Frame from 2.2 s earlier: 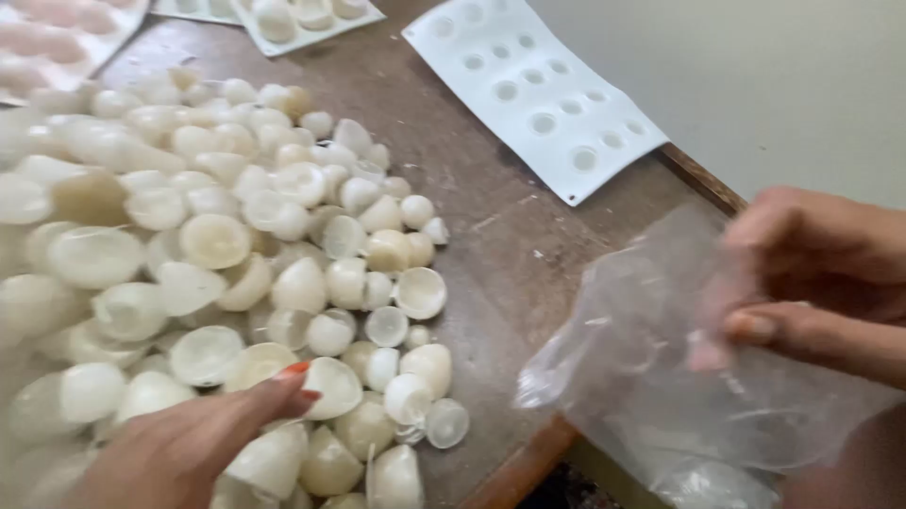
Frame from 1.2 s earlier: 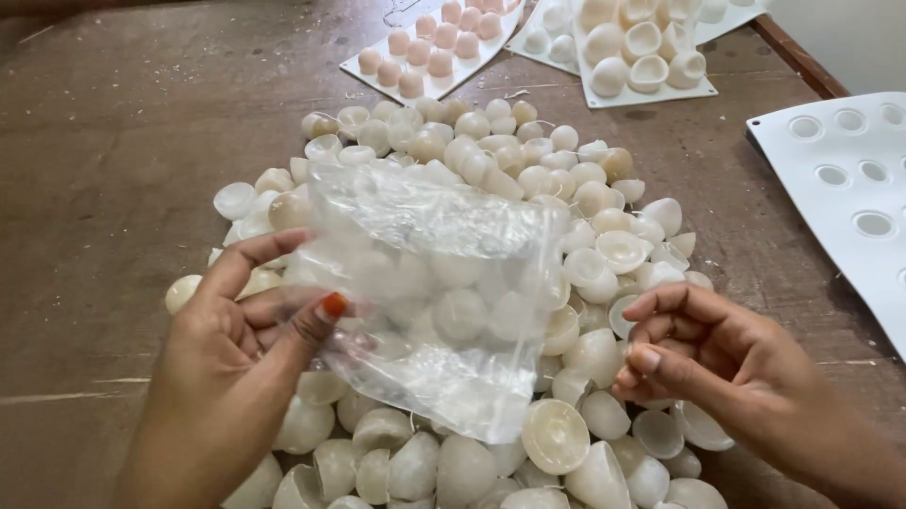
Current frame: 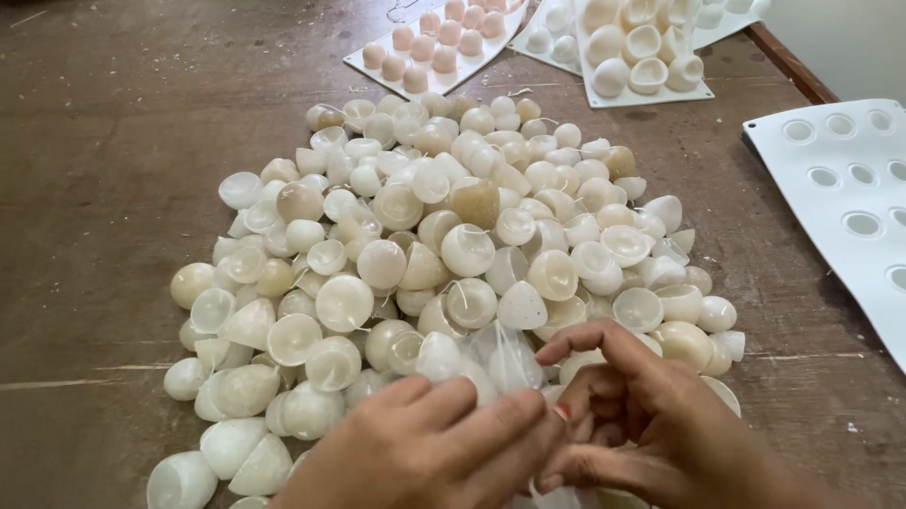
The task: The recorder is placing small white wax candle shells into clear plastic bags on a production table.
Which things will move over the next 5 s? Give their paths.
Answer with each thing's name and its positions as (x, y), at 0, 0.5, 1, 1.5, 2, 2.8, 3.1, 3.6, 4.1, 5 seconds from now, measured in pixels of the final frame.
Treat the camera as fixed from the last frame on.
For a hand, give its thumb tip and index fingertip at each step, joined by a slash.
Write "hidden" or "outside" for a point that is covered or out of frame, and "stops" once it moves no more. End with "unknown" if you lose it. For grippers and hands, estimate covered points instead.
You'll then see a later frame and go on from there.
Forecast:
clear zip-top plastic bag: (503, 410) (491, 429) (493, 432) (491, 435) (476, 425) (501, 428) (480, 424) (484, 418) (471, 395) (501, 417)
white conical wax shell: hidden hidden hidden (699, 407) (624, 420) (503, 442) (492, 441) (474, 439) hidden hidden
left hand: (536, 468)/(559, 435) (483, 454)/(490, 436) (492, 444)/(494, 433) (513, 453)/(523, 433) (509, 438)/(522, 405) (474, 392)/(480, 374) (552, 465)/(544, 438) (449, 370)/(452, 370) (435, 367)/(411, 369) (525, 401)/(500, 353)
right hand: (554, 455)/(550, 364) (616, 372)/(614, 335) (583, 454)/(577, 385) (677, 472)/(670, 370) (571, 482)/(564, 447) outside (594, 474)/(601, 391) (597, 431)/(585, 415) outside/(520, 499) outside/(572, 482)

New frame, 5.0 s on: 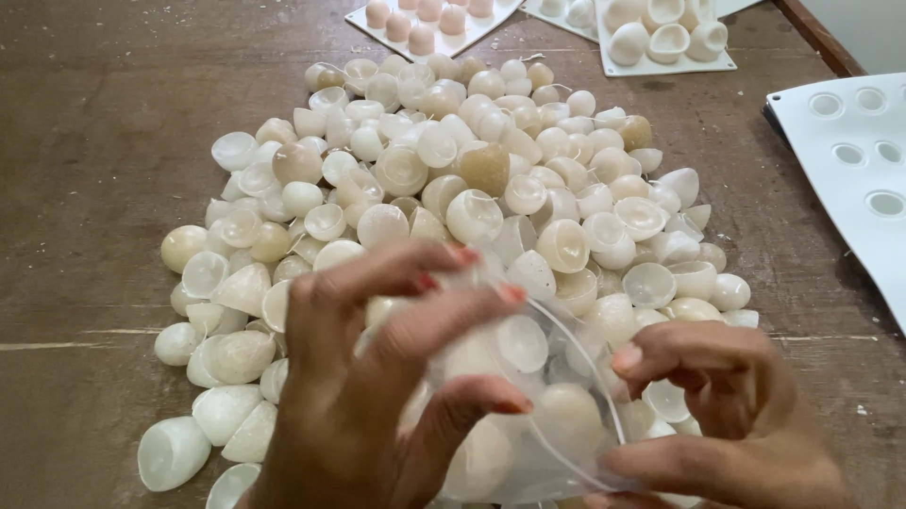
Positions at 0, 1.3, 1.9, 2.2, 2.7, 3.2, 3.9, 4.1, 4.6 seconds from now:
clear zip-top plastic bag: (517, 403) (592, 446) (555, 395) (569, 416) (572, 420) (549, 406) stops
left hand: (547, 388)/(522, 336) (553, 451)/(566, 346) (488, 345)/(542, 305) (524, 378)/(550, 366) (496, 367)/(553, 379) (474, 344)/(488, 337) (439, 342)/(429, 354) (434, 343)/(423, 345) (441, 334)/(437, 345)
right hand: (584, 501)/(588, 472) (683, 376)/(708, 314) (610, 435)/(592, 352) (644, 434)/(660, 443) (650, 371)/(636, 359) (640, 332)/(624, 323) (636, 321)/(624, 309) stops

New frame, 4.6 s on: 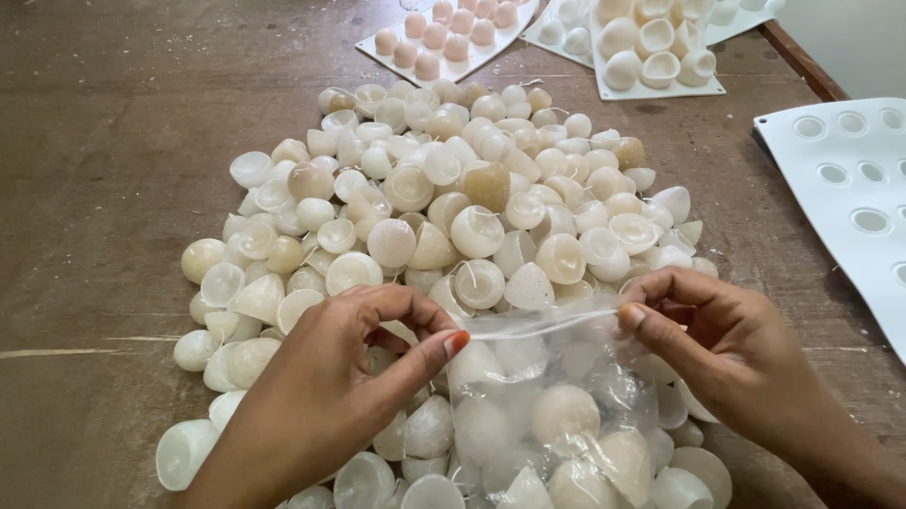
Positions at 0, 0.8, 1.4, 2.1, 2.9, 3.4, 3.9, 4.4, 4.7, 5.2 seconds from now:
clear zip-top plastic bag: (555, 413) (558, 414) (559, 416) (560, 421) (565, 429) (571, 433) (568, 440) (569, 450) (575, 456) (585, 455)
left hand: (449, 342)/(445, 353) (490, 368)/(479, 353) (500, 364)/(488, 358) (500, 364)/(493, 369) (519, 371)/(512, 361) (536, 390)/(525, 359) (540, 387)/(531, 363) (559, 407)/(545, 369) (567, 412)/(559, 384) (572, 415)/(557, 392)
right hand: (636, 329)/(621, 320) (635, 334)/(621, 316) (631, 341)/(614, 323) (634, 345)/(620, 330) (625, 359)/(615, 341) (621, 369)/(613, 356) (608, 382)/(607, 367) (603, 398)/(603, 369) (599, 414)/(602, 386) (595, 414)/(599, 386)

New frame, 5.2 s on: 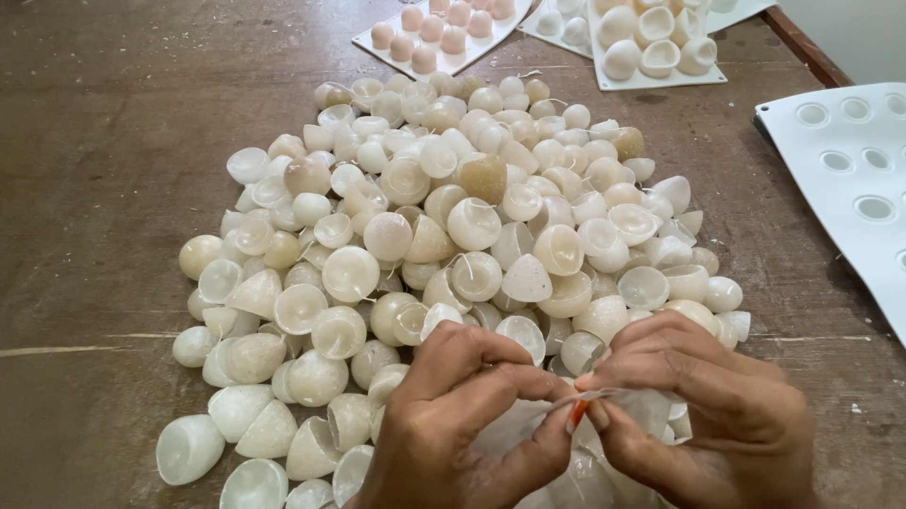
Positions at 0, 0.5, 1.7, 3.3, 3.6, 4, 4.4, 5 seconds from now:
clear zip-top plastic bag: (580, 455) (581, 461) (29, 288) hidden hidden (38, 286) stops
crinkled clear plastic bag: hidden hidden hidden outside outside (735, 448) (534, 320) (534, 373)
left hand: (566, 415)/(551, 392) (575, 415)/(572, 393) (128, 266)/(115, 254) unknown
right hand: (591, 413)/(595, 384) (604, 417)/(602, 395) (717, 250)/(676, 250) outside outside (895, 430)/(863, 397) (640, 323)/(615, 292) (648, 386)/(633, 321)

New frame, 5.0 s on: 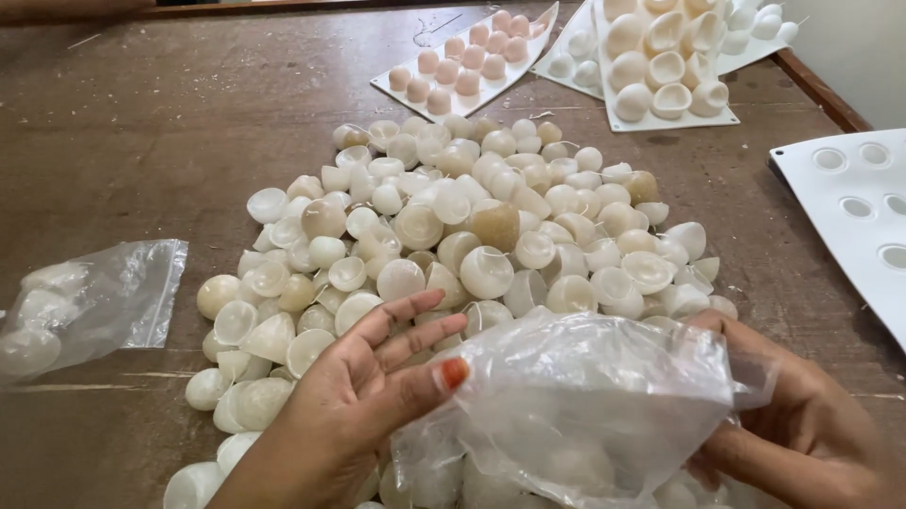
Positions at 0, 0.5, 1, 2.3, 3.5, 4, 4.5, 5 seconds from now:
crinkled clear plastic bag: (580, 410) (548, 379) (548, 393) (633, 437) (576, 492) (565, 475) (574, 465) (571, 480)
cream wax shell: (585, 297) (585, 297) (585, 297) (585, 297) (585, 297) (585, 297) (585, 297) (658, 474)
left hand: (430, 354)/(430, 304) (418, 331)/(440, 321) (410, 321)/(410, 323) (449, 417)/(450, 373) (578, 507)/(596, 436) (560, 495)/(565, 469) (554, 485)/(553, 473) (558, 482)/(570, 461)
right hand: (701, 429)/(680, 359) (679, 362)/(660, 348) (671, 366)/(704, 304) (701, 341)/(690, 341) (621, 465)/(589, 381) (639, 400)/(616, 337) (593, 326)/(583, 271) (685, 459)/(681, 419)

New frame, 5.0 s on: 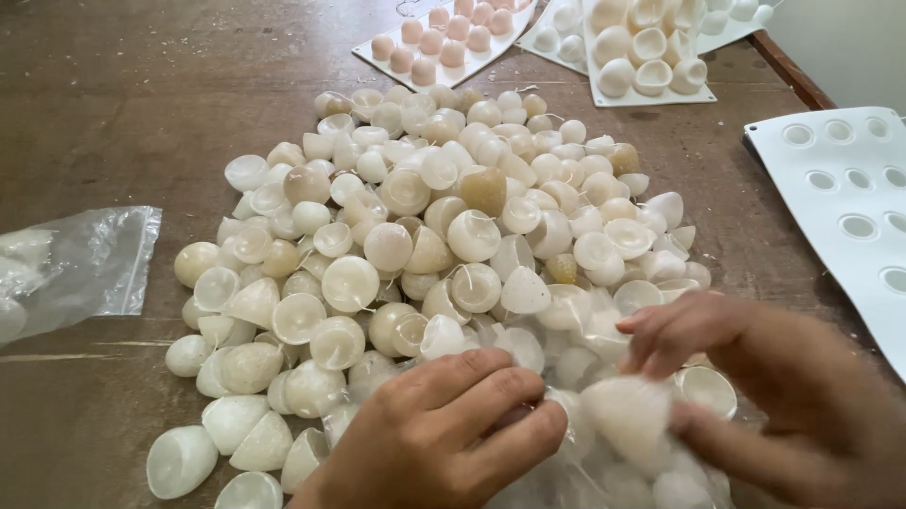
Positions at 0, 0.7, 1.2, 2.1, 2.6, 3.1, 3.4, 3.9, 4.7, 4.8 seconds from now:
crinkled clear plastic bag: (545, 431) (535, 434) (529, 450) (543, 449) (534, 454) (514, 450) (517, 460) (496, 452) (491, 440) (482, 418)
off-white wax shell: (626, 238) (623, 233) (586, 421) hidden hidden hidden hidden hidden hidden hidden
translucent white wax shell: hidden hidden (659, 270) (659, 270) (660, 278) (671, 263) (556, 429) (508, 446) hidden hidden
left hand: (532, 433)/(544, 412) (538, 442)/(554, 428) (530, 440)/(547, 417) (538, 458)/(550, 447) (531, 413)/(538, 359) (496, 382)/(501, 350) (498, 392)/(507, 360) (486, 378)/(492, 367) (472, 376)/(476, 372) (455, 358)/(459, 353)
right hand: (652, 405)/(649, 367) (633, 274)/(631, 229) (619, 444)/(603, 413) (621, 294)/(619, 263) (625, 294)/(620, 262) (711, 258)/(684, 229) (587, 454)/(550, 423) (564, 468)/(555, 442) (591, 420)/(595, 312) (622, 382)/(609, 295)

